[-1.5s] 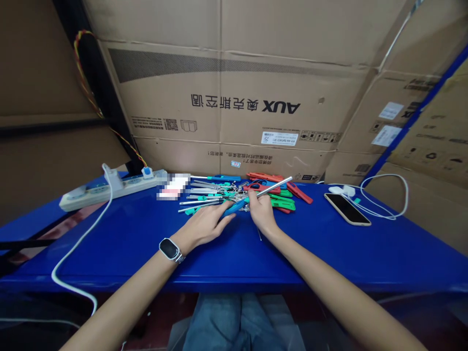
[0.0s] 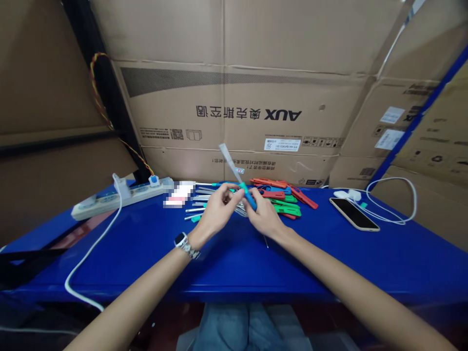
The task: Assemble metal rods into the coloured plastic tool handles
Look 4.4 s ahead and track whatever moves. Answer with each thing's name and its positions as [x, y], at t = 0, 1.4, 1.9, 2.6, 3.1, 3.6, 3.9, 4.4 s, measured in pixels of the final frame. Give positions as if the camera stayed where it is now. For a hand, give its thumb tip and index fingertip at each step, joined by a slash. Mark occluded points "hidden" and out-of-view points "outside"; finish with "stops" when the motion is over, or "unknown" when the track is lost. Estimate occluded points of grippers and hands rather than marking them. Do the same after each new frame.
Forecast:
blue handle with metal rod: [244, 188] [238, 177] [229, 182] [233, 182] stops
green plastic handle shell: [287, 209] [287, 209] [287, 209] [287, 209] [279, 206] [278, 203] [275, 200] [230, 232]
left hand: [243, 190]/[242, 192] [220, 184]/[223, 187] [219, 185]/[223, 186] [232, 187]/[233, 190] [264, 203]/[264, 199] [271, 209]/[272, 200] [264, 202]/[270, 196] [223, 241]/[224, 231]
right hand: [242, 202]/[243, 199] [251, 180]/[246, 174] [238, 183]/[236, 183] [251, 196]/[248, 199] [288, 215]/[282, 203] [283, 209]/[280, 202] [285, 206]/[275, 197] [243, 234]/[232, 227]

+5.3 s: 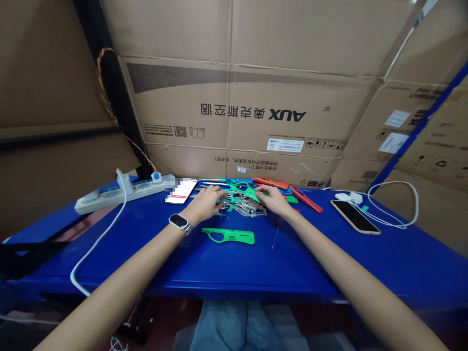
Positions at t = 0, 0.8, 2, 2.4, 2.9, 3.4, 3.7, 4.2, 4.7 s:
left hand: [223, 204]/[225, 202] [232, 203]/[235, 201] [235, 206]/[237, 205] [235, 203]/[235, 206] [235, 203]/[234, 207] [234, 205]/[243, 201] [234, 207]/[244, 202] [234, 207]/[241, 203] [229, 205]/[234, 203]
right hand: [254, 194]/[251, 195] [236, 209]/[235, 200] [240, 206]/[239, 207] [238, 206]/[238, 207] [239, 206]/[238, 207] [240, 206]/[240, 208] [240, 207]/[240, 211] [238, 210]/[239, 205] [243, 217]/[241, 205]

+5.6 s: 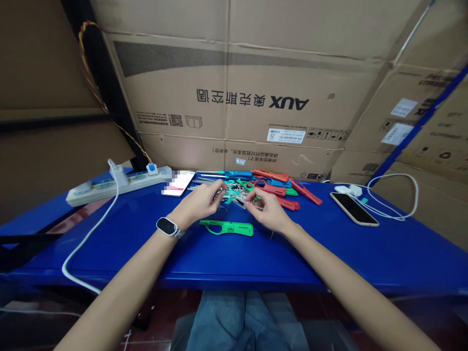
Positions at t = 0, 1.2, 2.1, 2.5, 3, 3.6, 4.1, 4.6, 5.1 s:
silver metal rod: hidden hidden [206, 210] [180, 221] [182, 215] [181, 218] [176, 221] [175, 223] [173, 224]
clear plastic canister insert: [247, 200] [241, 205] [233, 213] stops
left hand: [223, 194]/[226, 192] [229, 203]/[224, 205] [216, 213]/[215, 211] [227, 232]/[226, 236] [225, 227]/[227, 225] [225, 226]/[229, 231] [223, 228]/[228, 227] [226, 226]/[224, 232] [226, 225]/[226, 228]
right hand: [244, 206]/[247, 204] [244, 209]/[239, 206] [238, 219]/[234, 218] [240, 223]/[234, 223] [233, 229]/[231, 230] [237, 229]/[230, 228] [241, 233]/[233, 234] stops

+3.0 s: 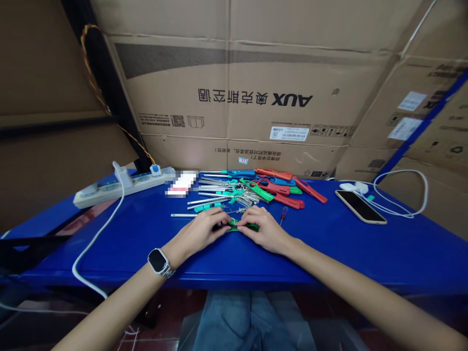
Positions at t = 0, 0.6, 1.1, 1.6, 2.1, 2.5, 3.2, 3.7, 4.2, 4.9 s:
green plastic handle shell: [234, 225] [236, 225] [234, 227] [235, 226] [234, 228] [242, 229] stops
silver metal rod: [187, 215] [186, 218] [181, 221] [180, 223] [178, 224] [179, 228] [182, 225] [179, 230] [177, 235] [173, 242]
clear plastic canister insert: [238, 211] [238, 211] [238, 211] [238, 211] [238, 211] [241, 212] [243, 221] stops
left hand: [230, 226]/[232, 225] [230, 226]/[234, 230] [228, 227]/[233, 227] [231, 225]/[229, 231] [230, 224]/[231, 228] [235, 235]/[238, 231] [235, 231]/[237, 219] [237, 232]/[235, 224] [238, 233]/[236, 224] [238, 234]/[242, 227]
right hand: [238, 228]/[236, 230] [242, 229]/[235, 228] [246, 232]/[238, 233] [245, 231]/[237, 233] [248, 230]/[238, 232] [239, 214]/[239, 212] [246, 225]/[241, 220] [247, 227]/[245, 226] stops

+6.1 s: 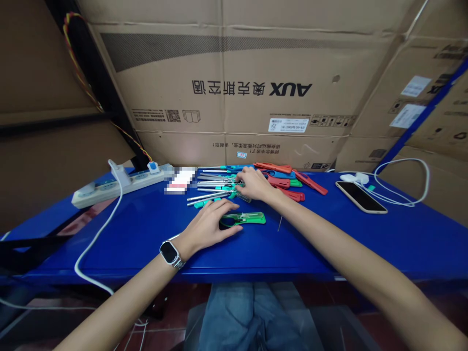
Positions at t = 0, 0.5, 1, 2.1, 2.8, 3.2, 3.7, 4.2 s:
green plastic handle shell: [244, 218] [241, 219] [241, 219] [235, 220] stops
silver metal rod: [174, 237] [201, 224] hidden hidden hidden hidden hidden hidden
small teal plastic trigger: [238, 185] [233, 192] [237, 198] [234, 218] [236, 220] [234, 217] [238, 216] hidden
left hand: [241, 227]/[239, 210] [230, 197]/[235, 188] [233, 197]/[235, 197] [228, 216]/[230, 218] [230, 224]/[230, 220] [232, 225]/[229, 228] [227, 224]/[233, 219] [221, 217]/[227, 215]
right hand: [236, 186]/[236, 183] [234, 190]/[234, 190] [234, 203]/[236, 195] [242, 217]/[241, 219] [235, 221]/[233, 219] [239, 217]/[237, 219] stops

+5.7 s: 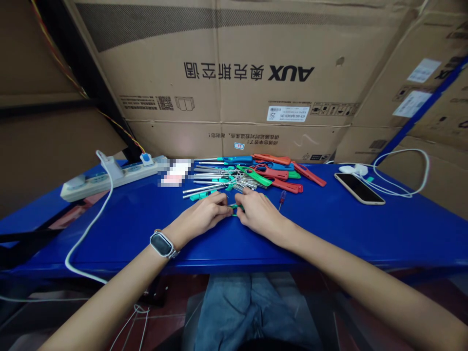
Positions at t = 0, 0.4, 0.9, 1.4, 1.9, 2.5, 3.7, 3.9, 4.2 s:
green plastic handle shell: [234, 210] [234, 209] [235, 210] [235, 210] [235, 208] [245, 207] stops
small teal plastic trigger: [233, 206] [232, 205] [234, 206] [234, 206] [234, 205] [243, 205] hidden hidden [244, 205]
left hand: [231, 213]/[233, 217] [232, 213]/[233, 217] [233, 213]/[235, 217] [231, 213]/[234, 216] [230, 211]/[234, 214] [235, 212]/[241, 207] [248, 198]/[245, 197] [249, 196]/[247, 200] [248, 212]/[246, 198]
right hand: [240, 208]/[238, 207] [239, 208]/[236, 208] [241, 209]/[235, 205] [241, 209]/[236, 208] [240, 210]/[237, 208] [252, 204]/[247, 201] [256, 199]/[248, 193] [256, 199]/[248, 193] [258, 201]/[251, 200]

